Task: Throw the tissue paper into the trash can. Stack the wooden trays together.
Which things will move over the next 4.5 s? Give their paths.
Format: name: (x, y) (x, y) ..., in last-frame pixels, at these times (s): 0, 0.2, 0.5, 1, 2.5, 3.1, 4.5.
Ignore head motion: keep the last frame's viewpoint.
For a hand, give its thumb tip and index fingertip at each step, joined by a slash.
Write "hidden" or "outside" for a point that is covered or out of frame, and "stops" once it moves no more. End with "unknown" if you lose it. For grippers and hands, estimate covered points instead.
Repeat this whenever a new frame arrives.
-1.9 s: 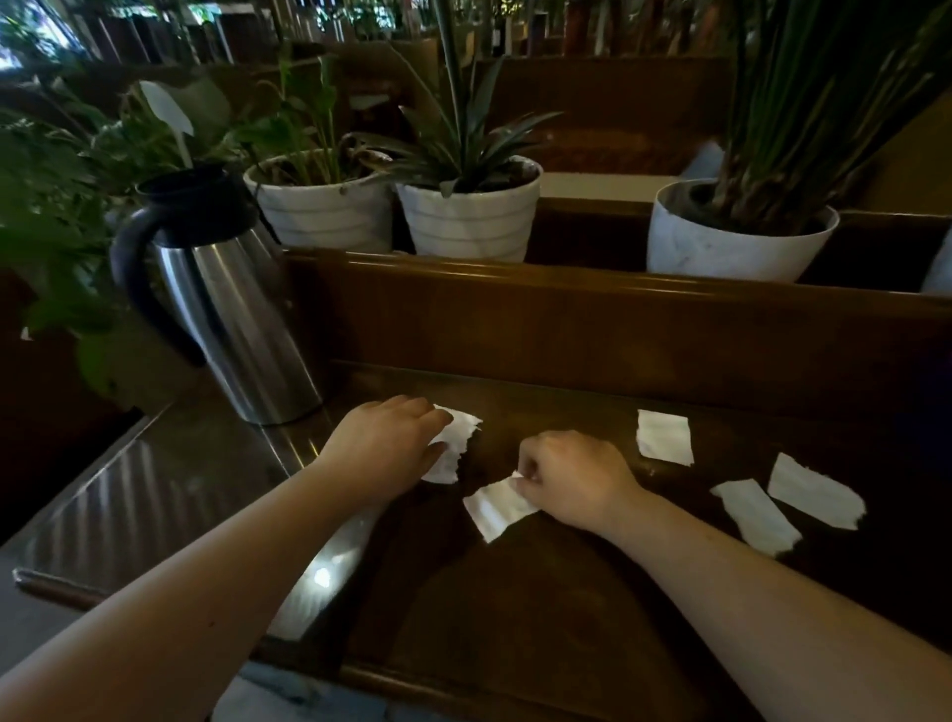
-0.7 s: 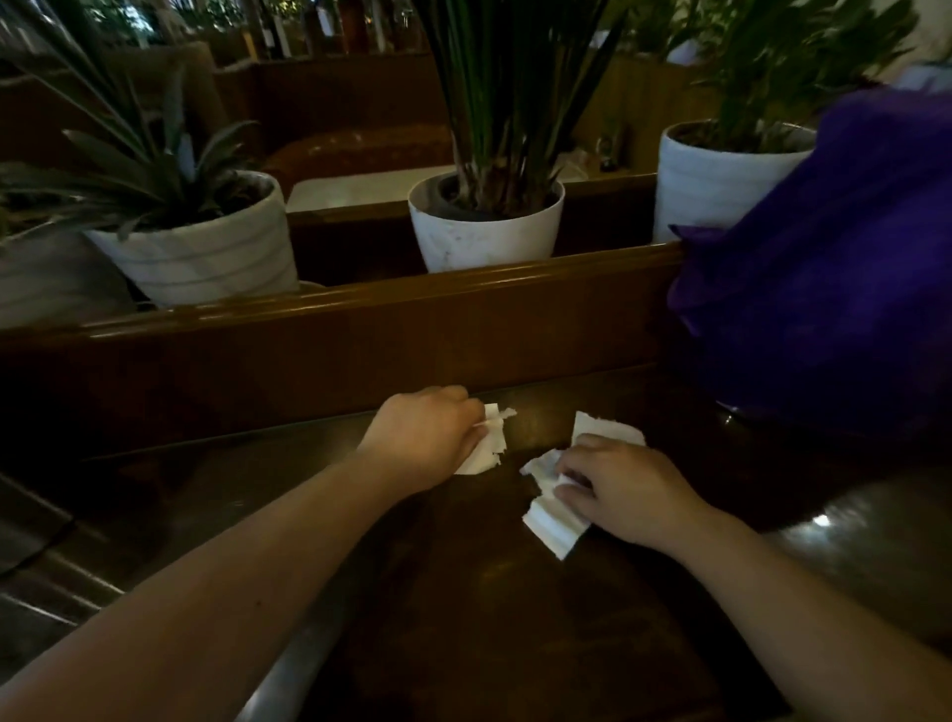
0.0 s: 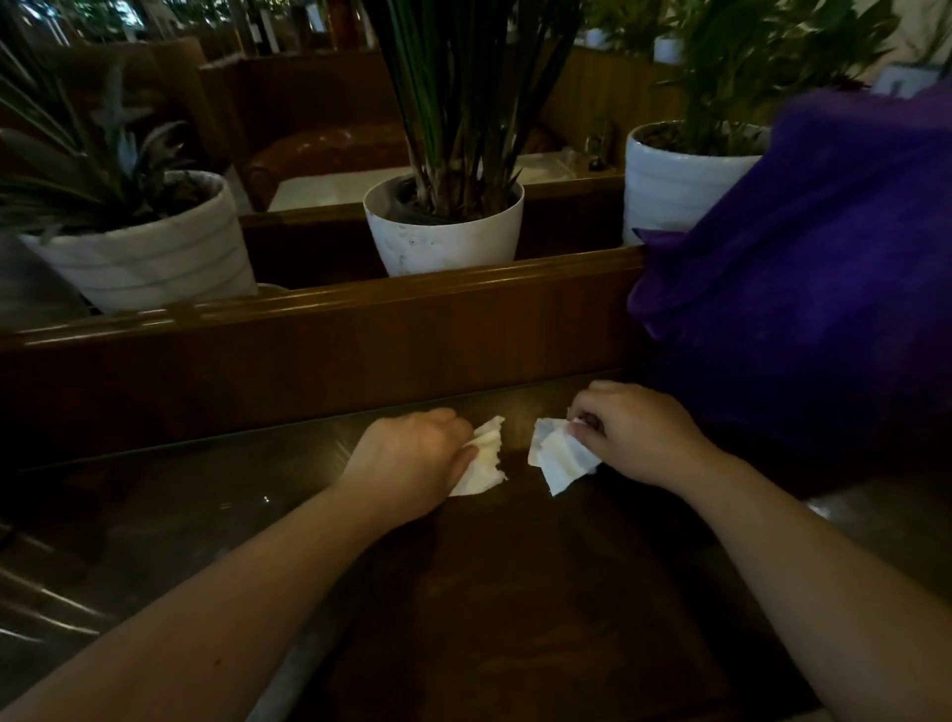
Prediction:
torn white tissue piece: (480, 459) (504, 463) (516, 472) (568, 666) outside hidden hidden
long white tissue piece: (562, 456) (559, 461) (565, 464) (680, 652) outside hidden hidden
left hand: (479, 440)/(478, 427) (505, 447)/(502, 434) (515, 460)/(502, 460) (563, 651)/(549, 626) outside outside unknown
right hand: (565, 419)/(566, 420) (552, 451)/(556, 432) (562, 446)/(562, 439) (678, 624)/(687, 619) outside outside unknown

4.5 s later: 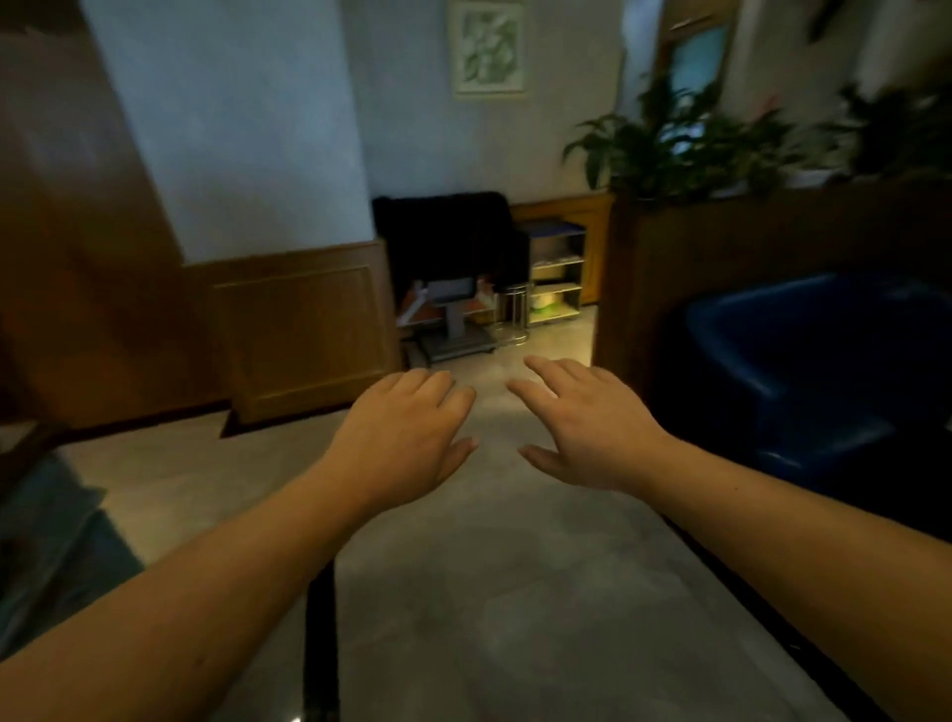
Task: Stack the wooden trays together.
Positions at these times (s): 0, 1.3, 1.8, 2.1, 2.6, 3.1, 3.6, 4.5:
left hand: (474, 444)/(464, 395) outside outside outside outside outside outside outside
right hand: (513, 446)/(505, 374) outside outside outside outside outside outside outside

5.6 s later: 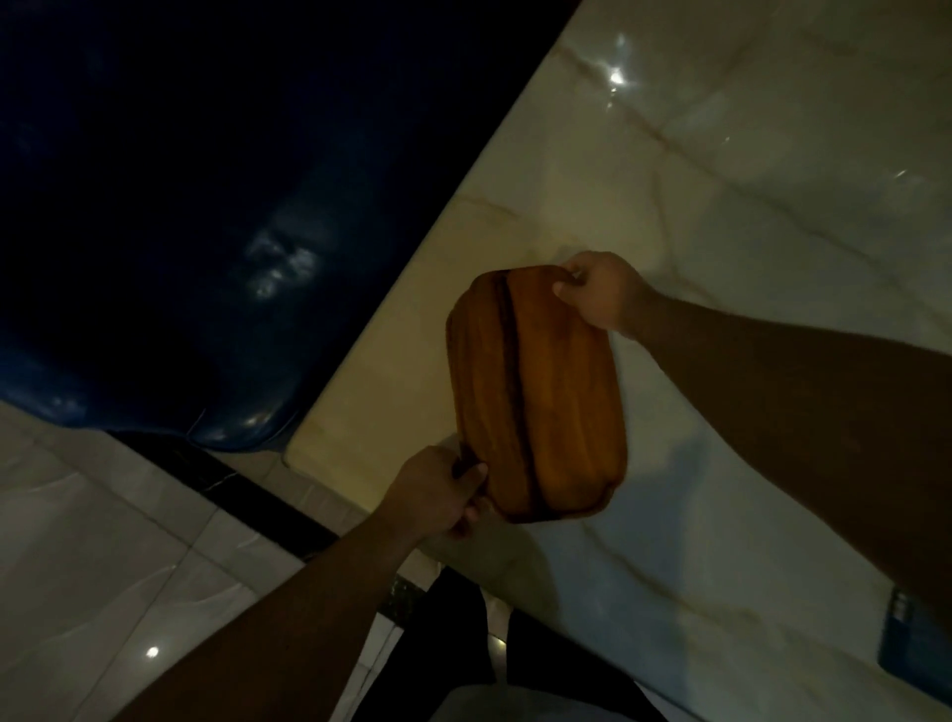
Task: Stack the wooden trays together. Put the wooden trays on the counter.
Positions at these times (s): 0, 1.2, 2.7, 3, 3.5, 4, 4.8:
wooden tray with dark stripe: (538, 393) (539, 394) (564, 401) (588, 421) (585, 419) (686, 366) hidden
left hand: (491, 457)/(484, 507) (491, 463)/(477, 506) (487, 322)/(475, 329) (493, 367)/(470, 385) (532, 363)/(486, 351) (550, 295)/(576, 272) unknown
right hand: (554, 285)/(559, 285) (552, 305)/(554, 269) (672, 418)/(678, 420) (702, 408)/(707, 406) (685, 437)/(706, 442) (828, 389)/(818, 353) unknown

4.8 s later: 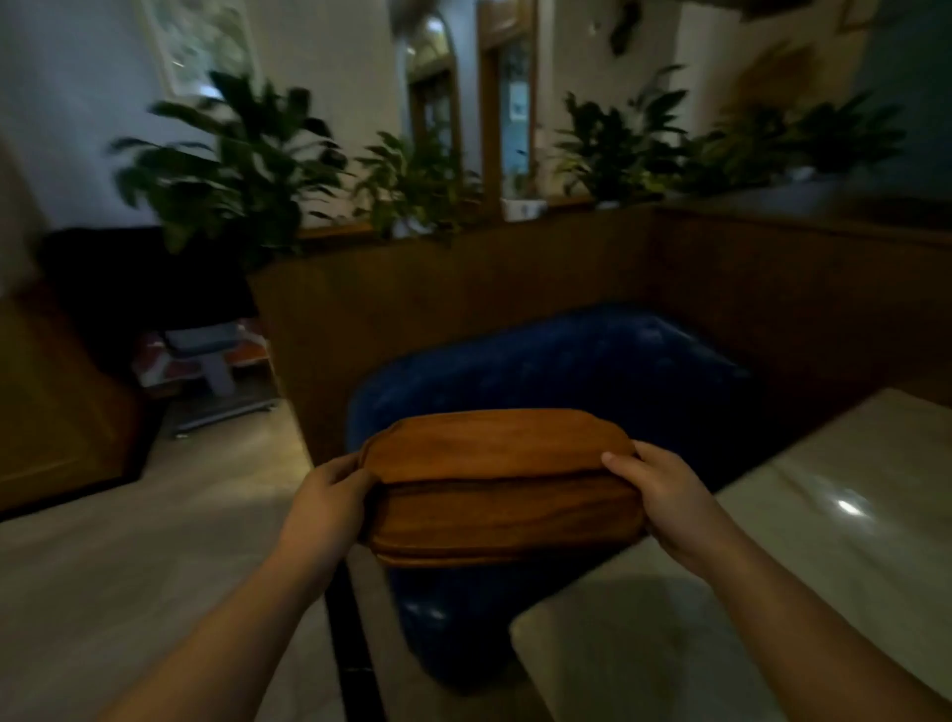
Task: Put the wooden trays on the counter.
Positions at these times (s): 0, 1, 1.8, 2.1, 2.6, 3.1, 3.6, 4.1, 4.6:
wooden tray with dark stripe: (503, 484) outside hidden hidden hidden hidden hidden hidden hidden
plain brown wooden tray: (498, 561) outside hidden hidden hidden hidden hidden hidden hidden
right hand: (602, 450)/(584, 449) outside unknown

